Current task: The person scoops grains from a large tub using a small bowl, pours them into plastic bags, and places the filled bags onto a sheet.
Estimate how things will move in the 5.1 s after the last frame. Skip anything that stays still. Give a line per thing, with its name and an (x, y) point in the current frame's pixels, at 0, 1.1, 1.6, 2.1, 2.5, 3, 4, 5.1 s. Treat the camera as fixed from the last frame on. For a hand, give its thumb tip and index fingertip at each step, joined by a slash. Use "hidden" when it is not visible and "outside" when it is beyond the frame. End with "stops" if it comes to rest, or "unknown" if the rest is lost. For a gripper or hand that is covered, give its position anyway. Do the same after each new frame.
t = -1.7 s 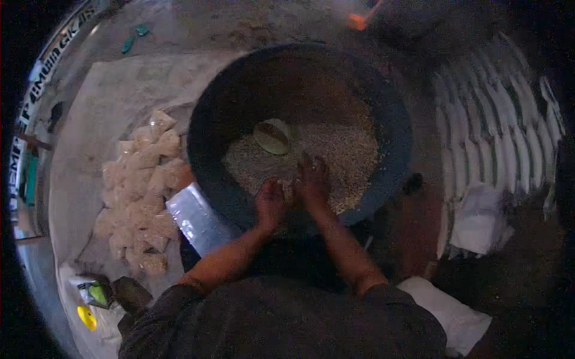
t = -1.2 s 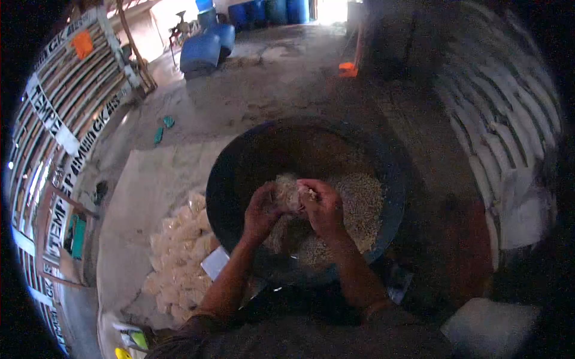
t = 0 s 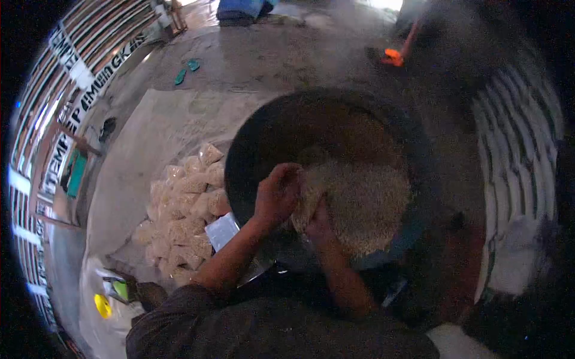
small pale green bowl: (314, 159) (314, 159) (314, 159) (314, 159) (321, 159) (306, 174) (362, 250) (311, 155)
clear plastic grain bag: hidden (298, 237) (322, 210) (285, 195) (294, 207) (290, 207) (336, 222) (337, 234)
left hand: (299, 178)/(296, 167) (169, 191)/(163, 189) (305, 199)/(301, 194) (288, 205)/(288, 214) (283, 218)/(286, 219) (280, 218)/(283, 219) (333, 225)/(337, 225) (322, 225)/(324, 222)
right hand: (323, 189)/(304, 186) (312, 220)/(317, 216) (350, 188)/(349, 191) (333, 184)/(339, 175) (311, 148)/(316, 139) (306, 169)/(314, 167) (370, 228)/(357, 229) (352, 228)/(357, 222)

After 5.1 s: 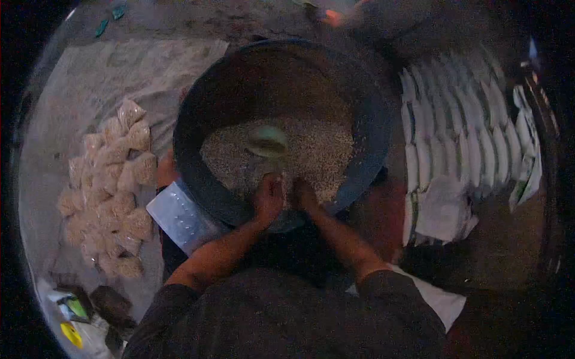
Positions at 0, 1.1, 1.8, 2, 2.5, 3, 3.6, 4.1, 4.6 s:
small pale green bowl: (267, 141) (267, 141) (267, 141) (267, 141) (267, 141) (267, 141) (261, 110) (240, 121) (282, 156)
clear plastic grain bag: (286, 188) (288, 130) (111, 169) (67, 152) (77, 143) stops
clear plastic grain bag: hidden hidden hidden hidden (259, 183) (306, 181) (268, 165) (253, 164) (258, 174)
left hand: (278, 182)/(278, 179) (304, 151)/(304, 125) (87, 182)/(85, 182) (62, 160)/(61, 161) (211, 170)/(199, 147) (297, 176)/(282, 179) (271, 184)/(265, 191) (258, 181)/(258, 187) (250, 178)/(249, 184)
right hand: (297, 182)/(301, 175) (345, 143)/(339, 129) (259, 216)/(260, 210) (259, 217)/(262, 213) (262, 171)/(256, 173) (328, 170)/(313, 166) (264, 120)/(265, 117) (237, 123)/(241, 121) (299, 156)/(296, 157)

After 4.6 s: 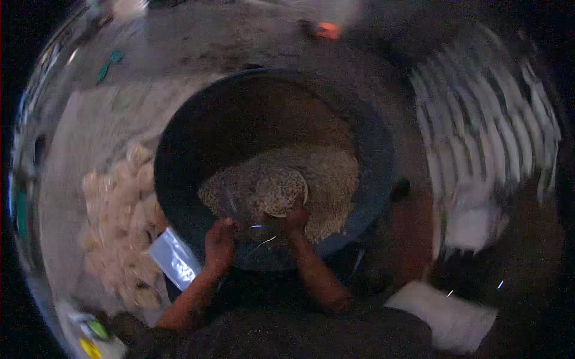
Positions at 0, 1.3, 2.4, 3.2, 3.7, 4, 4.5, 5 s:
small pale green bowl: (281, 191) (319, 219) (241, 163) (241, 163) (241, 163) (241, 163) (235, 167) (226, 170)
clear plastic grain bag: (244, 220) (279, 212) (277, 201) (148, 231) (95, 160) (107, 171) stops
clear plastic grain bag: hidden hidden hidden hidden hidden (243, 229) (228, 227) (185, 255)
left hand: (234, 225)/(237, 230) (276, 213)/(278, 209) (254, 217)/(250, 198) (131, 225)/(131, 220) (96, 171)/(94, 173) (130, 182)/(123, 180) (209, 227)/(213, 234) (174, 243)/(176, 239)
right hand: (295, 191)/(295, 192) (311, 199)/(310, 192) (307, 194)/(305, 182) (227, 220)/(223, 208) (277, 238)/(283, 231) (264, 231)/(267, 225) (240, 171)/(245, 161) (247, 169)/(254, 161)

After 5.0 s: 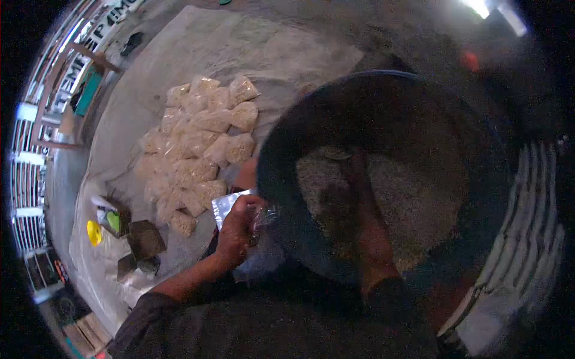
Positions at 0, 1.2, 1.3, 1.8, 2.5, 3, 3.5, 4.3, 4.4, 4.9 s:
small pale green bowl: (338, 150) (367, 213) (373, 219) (371, 258) (386, 259) (381, 253) (358, 141) hidden hidden hidden
clear plastic grain bag: (262, 229) (314, 269) (302, 235) (365, 241) (370, 237) (365, 234) (366, 243) (371, 230) (336, 223) (209, 84)
left hand: (258, 211)/(260, 206) (306, 259)/(302, 248) (311, 224)/(306, 210) (373, 245)/(374, 236) (371, 236)/(372, 229) (365, 237)/(366, 231) (356, 231)/(357, 224) (369, 216)/(374, 192) (318, 218)/(317, 190) (199, 83)/(197, 79)
right hand: (363, 164)/(372, 159) (394, 234)/(382, 223) (404, 242)/(390, 228) (392, 250)/(379, 245) (396, 238)/(396, 235) (393, 228)/(395, 221) (386, 228)/(391, 220) (397, 220)/(368, 197) (375, 215)/(337, 194) (283, 173)/(292, 157)

